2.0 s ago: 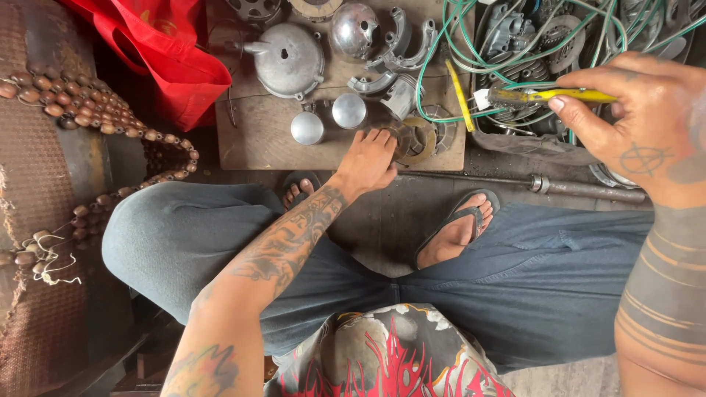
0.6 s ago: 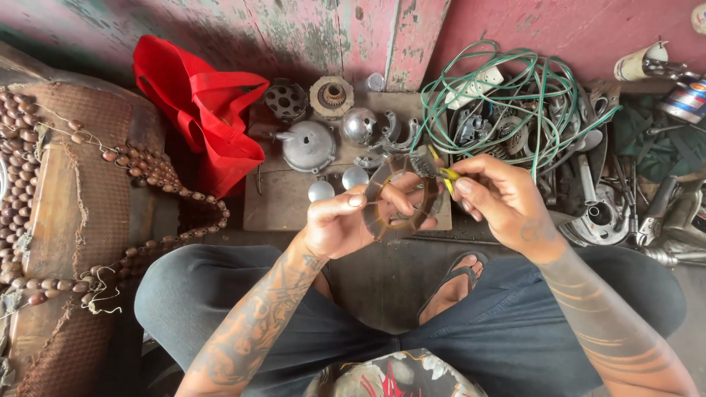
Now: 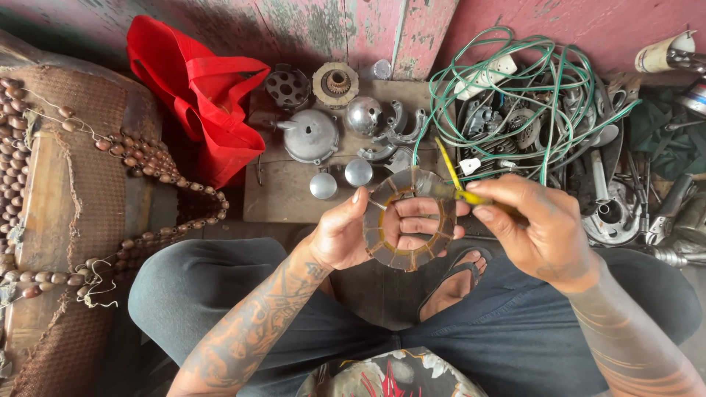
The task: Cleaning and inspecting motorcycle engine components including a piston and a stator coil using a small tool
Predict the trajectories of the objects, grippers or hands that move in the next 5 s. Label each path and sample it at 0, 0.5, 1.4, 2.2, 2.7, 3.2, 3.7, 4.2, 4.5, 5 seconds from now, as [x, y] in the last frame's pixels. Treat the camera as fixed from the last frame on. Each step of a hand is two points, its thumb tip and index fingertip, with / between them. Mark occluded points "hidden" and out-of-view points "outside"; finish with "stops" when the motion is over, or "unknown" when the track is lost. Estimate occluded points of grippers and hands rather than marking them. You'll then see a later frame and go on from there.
ring-shaped clutch friction plate: [409, 219] [415, 229] [419, 236] [421, 221] [419, 224] [418, 223] [419, 228] [410, 217] [409, 220] [400, 228]
yellow-handled wire brush: [472, 197] [465, 211] [474, 206] [450, 219] [448, 221] [449, 217] [452, 225] [444, 239] [439, 233] [443, 196]
left hand: [364, 192]/[452, 203] [376, 215]/[438, 193] [383, 215]/[444, 208] [392, 218]/[439, 175] [393, 215]/[441, 180] [384, 211]/[438, 178] [384, 209]/[445, 188] [374, 196]/[438, 181] [376, 209]/[431, 179] [365, 222]/[418, 184]
right hand: [484, 209]/[478, 186] [483, 219]/[479, 203] [486, 218]/[482, 200] [460, 235]/[454, 210] [461, 236]/[455, 214] [463, 235]/[457, 212] [467, 241]/[464, 215] [460, 250]/[452, 225] [455, 245]/[447, 221] [451, 217]/[446, 196]

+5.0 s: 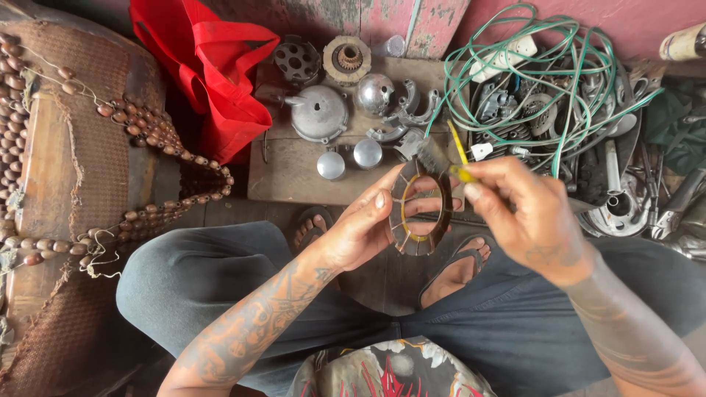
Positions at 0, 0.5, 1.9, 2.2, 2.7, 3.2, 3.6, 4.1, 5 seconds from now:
ring-shaped clutch friction plate: [420, 206] [426, 195] [429, 172] [427, 176] [424, 180] [427, 184] [407, 158] [396, 146] [387, 141]
yellow-handled wire brush: [463, 175] [456, 188] [462, 161] [461, 162] [452, 183] [440, 206] [449, 195] [473, 177] [469, 179]
left hand: [386, 197]/[438, 162] [395, 191]/[432, 148] [395, 154]/[435, 124] [386, 145]/[440, 134] [379, 141]/[440, 149] [387, 146]/[444, 159] [365, 130]/[431, 126] [359, 140]/[393, 95] [369, 165]/[372, 81]
right hand: [471, 198]/[466, 177] [465, 203]/[460, 182] [465, 177]/[456, 162] [465, 179]/[455, 164] [454, 195]/[443, 179] [448, 219]/[443, 196] [459, 214]/[449, 194] [482, 192]/[464, 179] [482, 195]/[460, 181]

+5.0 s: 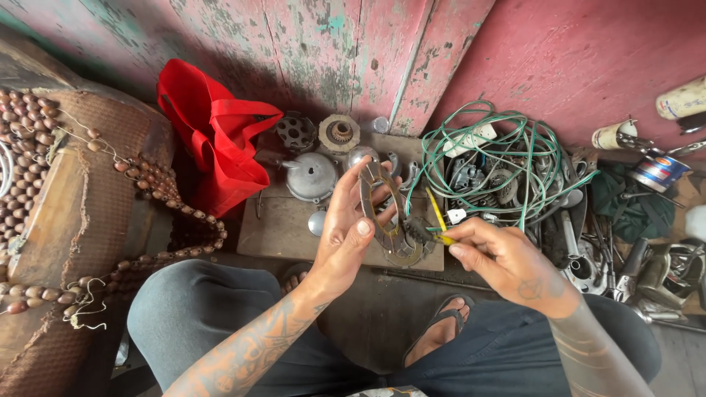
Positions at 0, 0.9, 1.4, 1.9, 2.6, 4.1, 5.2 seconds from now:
ring-shaped clutch friction plate: [382, 206] [376, 198] [375, 206] [392, 209] [408, 225] [422, 244] [431, 250]
yellow-handled wire brush: [448, 239] [430, 273] [447, 234] [459, 226] [506, 199] [480, 232] [483, 207]
left hand: [368, 225]/[369, 158] [343, 201]/[366, 157] [339, 197]/[379, 161] [366, 200]/[402, 191] [390, 220]/[419, 205] [409, 238]/[435, 226] [422, 267]/[442, 234]
right hand: [459, 253]/[440, 241] [445, 284]/[431, 269] [454, 249]/[445, 231] [470, 234]/[462, 223] [509, 211]/[505, 203] [494, 228]/[489, 219] [485, 216]/[480, 206]

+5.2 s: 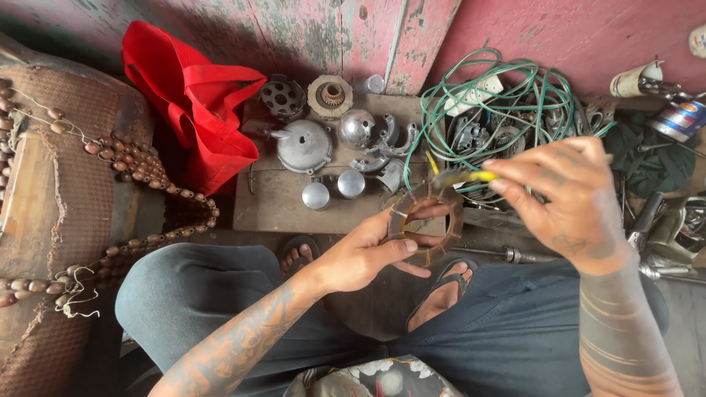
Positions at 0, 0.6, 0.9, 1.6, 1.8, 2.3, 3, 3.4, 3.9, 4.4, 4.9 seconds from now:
ring-shaped clutch friction plate: [426, 225] [422, 234] [427, 240] [426, 234] [424, 227] [420, 225] [425, 234] [427, 236] [428, 236] [420, 221] [406, 199]
yellow-handled wire brush: [483, 175] [478, 179] [467, 193] [462, 195] [442, 217] [447, 215] [446, 220] [448, 215] [454, 210] [431, 228] [418, 233]
left hand: [416, 245]/[438, 207] [420, 262]/[438, 211] [424, 271]/[446, 210] [405, 284]/[440, 205] [403, 280]/[433, 207] [400, 279]/[432, 195] [396, 290]/[441, 207] [396, 291]/[442, 211] [398, 292]/[443, 212] [381, 254]/[427, 200] [376, 193]/[404, 168]
right hand: [486, 186]/[480, 175] [485, 191]/[481, 179] [473, 201]/[466, 188] [469, 207]/[458, 193] [456, 221]/[446, 203] [464, 221]/[451, 203] [459, 227]/[445, 210] [461, 224]/[450, 207] [459, 226]/[450, 205] [446, 237]/[431, 218] [432, 234]/[420, 221]

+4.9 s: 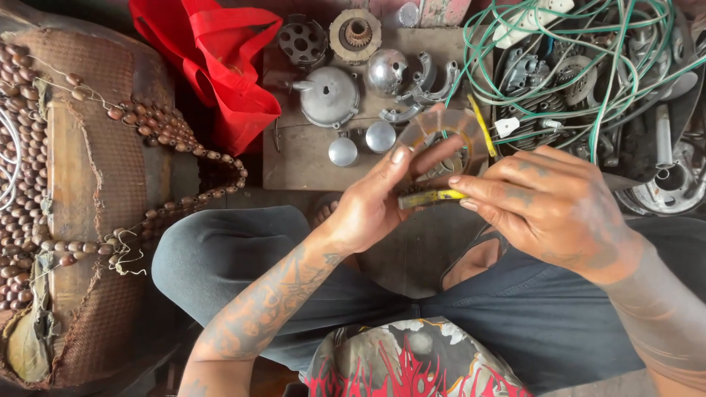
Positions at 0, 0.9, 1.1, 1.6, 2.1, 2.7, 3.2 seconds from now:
ring-shaped clutch friction plate: [439, 154] [432, 155] [433, 158] [448, 176] [446, 182] [450, 189] [456, 190]
yellow-handled wire brush: [452, 194] [513, 170] [564, 124] [541, 148] [550, 153] [545, 155] [539, 153]
left hand: [403, 149]/[437, 116] [392, 146]/[424, 110] [395, 152]/[428, 116] [412, 167]/[449, 137] [420, 171]/[457, 141] [423, 176]/[464, 161] [429, 178]/[469, 160]
right hand: [469, 195]/[455, 180] [528, 162]/[523, 158] [561, 137]/[555, 129] [549, 154]/[544, 139] [569, 146]/[565, 132] [561, 148]/[553, 140] [545, 157]/[535, 146]

